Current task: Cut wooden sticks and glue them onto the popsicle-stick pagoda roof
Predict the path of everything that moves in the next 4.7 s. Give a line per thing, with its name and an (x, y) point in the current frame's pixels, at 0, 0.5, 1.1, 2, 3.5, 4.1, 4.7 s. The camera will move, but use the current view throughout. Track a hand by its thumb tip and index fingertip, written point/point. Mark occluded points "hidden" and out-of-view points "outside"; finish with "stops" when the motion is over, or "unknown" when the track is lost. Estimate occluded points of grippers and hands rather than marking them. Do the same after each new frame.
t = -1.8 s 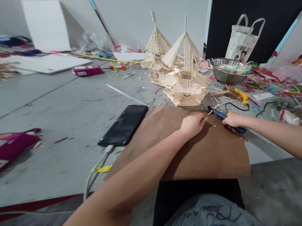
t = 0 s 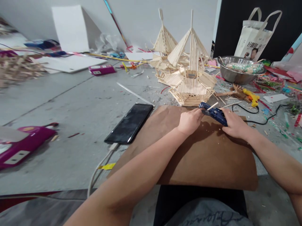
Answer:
left hand: (149, 116)/(150, 115) (148, 116)/(150, 114) (148, 118)/(150, 116) (152, 119)/(152, 125) (154, 119)/(150, 127) stops

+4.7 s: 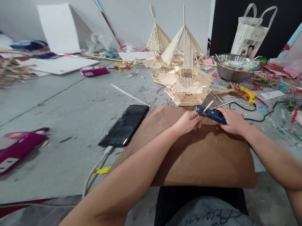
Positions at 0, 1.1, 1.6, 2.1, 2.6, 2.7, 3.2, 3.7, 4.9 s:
blue cutting pliers: (217, 116) (217, 116) (217, 116) (218, 117) (220, 120) (223, 122) (234, 122) (233, 121) (223, 117)
thin wooden stick: (208, 106) (208, 106) (208, 106) (208, 107) (210, 108) (211, 111) (215, 114) hidden hidden
left hand: (152, 117)/(147, 125) (151, 117)/(147, 126) (151, 118)/(147, 125) (150, 118)/(147, 125) (150, 118)/(148, 124) (151, 119)/(149, 125) (152, 120)/(148, 126) (152, 121)/(148, 126) (149, 123)/(147, 127)
right hand: (167, 125)/(162, 114) (167, 125)/(162, 113) (167, 125)/(162, 114) (167, 126)/(163, 118) (167, 129)/(165, 126) (169, 130)/(169, 130) (172, 130)/(175, 131) (170, 130)/(174, 130) (160, 107)/(159, 110)

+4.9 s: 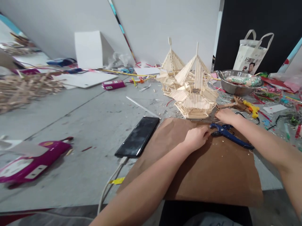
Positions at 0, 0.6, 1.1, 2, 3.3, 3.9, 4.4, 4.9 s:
yellow hot glue gun: (252, 108) (252, 108) (252, 108) (252, 108) (252, 108) (252, 108) (252, 108) (257, 103)
thin wooden stick: hidden (225, 87) (213, 80) (204, 74) (205, 76) (204, 80) (204, 86) (207, 82)
left hand: (155, 135)/(153, 139) (156, 109)/(156, 110) (155, 93)/(153, 97) (151, 89)/(148, 97) (152, 92)/(148, 98) (152, 92)/(147, 98) (152, 93)/(147, 98) (156, 96)/(150, 99)
right hand: (166, 119)/(164, 121) (166, 94)/(167, 95) (152, 86)/(154, 87) (149, 86)/(150, 78) (148, 85)/(152, 80) (168, 94)/(169, 93) (202, 114)/(204, 118) (194, 114)/(198, 116)

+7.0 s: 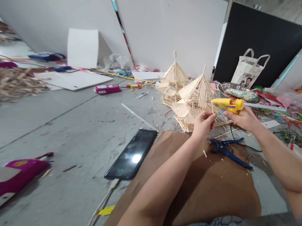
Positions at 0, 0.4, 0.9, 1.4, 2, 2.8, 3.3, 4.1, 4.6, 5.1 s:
yellow hot glue gun: (229, 105) (231, 104) (230, 102) (231, 106) (231, 103) (230, 107) (231, 105) (231, 103) (251, 110) (244, 125)
left hand: (163, 116)/(159, 120) (163, 116)/(159, 120) (163, 116)/(159, 120) (163, 116)/(159, 120) (163, 116)/(159, 119) (163, 116)/(159, 120) (163, 116)/(159, 120) (163, 116)/(158, 120) (161, 115)/(156, 119) (159, 112)/(152, 115)
right hand: (169, 117)/(169, 116) (170, 116)/(175, 120) (171, 113)/(172, 117) (170, 116)/(173, 121) (170, 113)/(172, 118) (169, 117)/(173, 122) (171, 115)/(172, 118) (170, 113)/(171, 118) (190, 112)/(189, 118) (190, 120)/(195, 125)

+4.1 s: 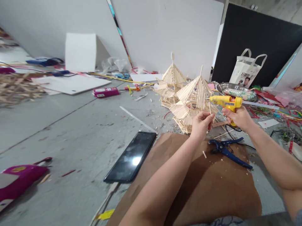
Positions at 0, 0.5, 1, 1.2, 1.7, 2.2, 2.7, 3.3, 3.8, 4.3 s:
yellow hot glue gun: (227, 102) (248, 108) (242, 123) (245, 124) stops
thin wooden stick: (210, 108) (208, 109) (205, 105) (204, 104) stops
left hand: (161, 117)/(157, 120) (159, 116)/(155, 119) (158, 113)/(151, 116) (157, 112)/(151, 116) (156, 111)/(150, 116) (155, 111)/(150, 116) (156, 111)/(150, 116) (156, 111)/(151, 116) stops
right hand: (168, 114)/(170, 118) (188, 112)/(188, 117) (189, 119)/(194, 124) (185, 114)/(187, 117) (155, 103)/(156, 103) (152, 102)/(153, 102) (152, 102)/(153, 102) (152, 102)/(153, 102) (152, 102)/(152, 102) (159, 102)/(158, 103)

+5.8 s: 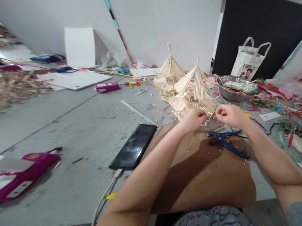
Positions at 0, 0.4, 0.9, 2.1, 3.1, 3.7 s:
short wooden stick piece: (215, 113) (211, 98) (204, 94) (201, 94) stops
left hand: (156, 120)/(152, 126) (157, 104)/(159, 107) (154, 103)/(154, 107) (153, 103)/(150, 107) stops
right hand: (162, 122)/(162, 122) (158, 99)/(156, 101) (153, 97)/(154, 92) (150, 98)/(149, 92) (151, 98)/(150, 92) (151, 95)/(149, 92)

